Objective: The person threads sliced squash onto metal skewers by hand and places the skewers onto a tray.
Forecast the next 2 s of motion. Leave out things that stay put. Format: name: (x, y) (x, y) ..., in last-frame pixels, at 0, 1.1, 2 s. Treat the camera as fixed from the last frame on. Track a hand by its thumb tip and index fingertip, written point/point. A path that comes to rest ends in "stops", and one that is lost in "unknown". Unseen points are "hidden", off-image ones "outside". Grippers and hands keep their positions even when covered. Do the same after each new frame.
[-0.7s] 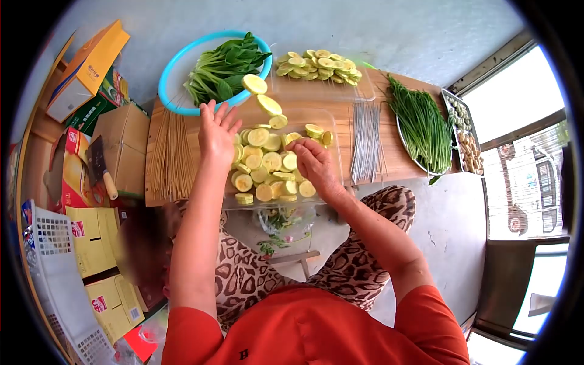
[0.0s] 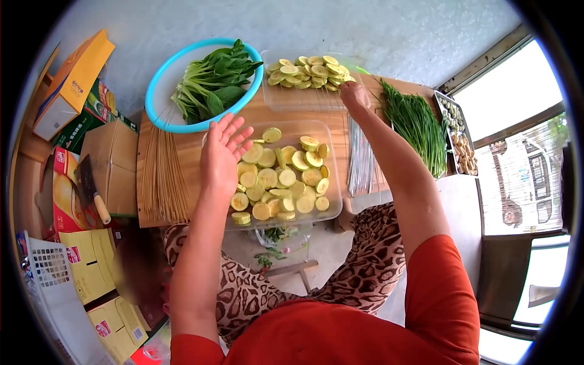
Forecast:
metal skewer threaded with squash slices: (332, 69) (343, 86) (343, 86)
left hand: (212, 121)/(230, 116) (237, 129)/(255, 130) (254, 141)/(268, 142)
right hand: (341, 84)/(341, 86) (356, 157)/(358, 161) (364, 160)/(362, 162)

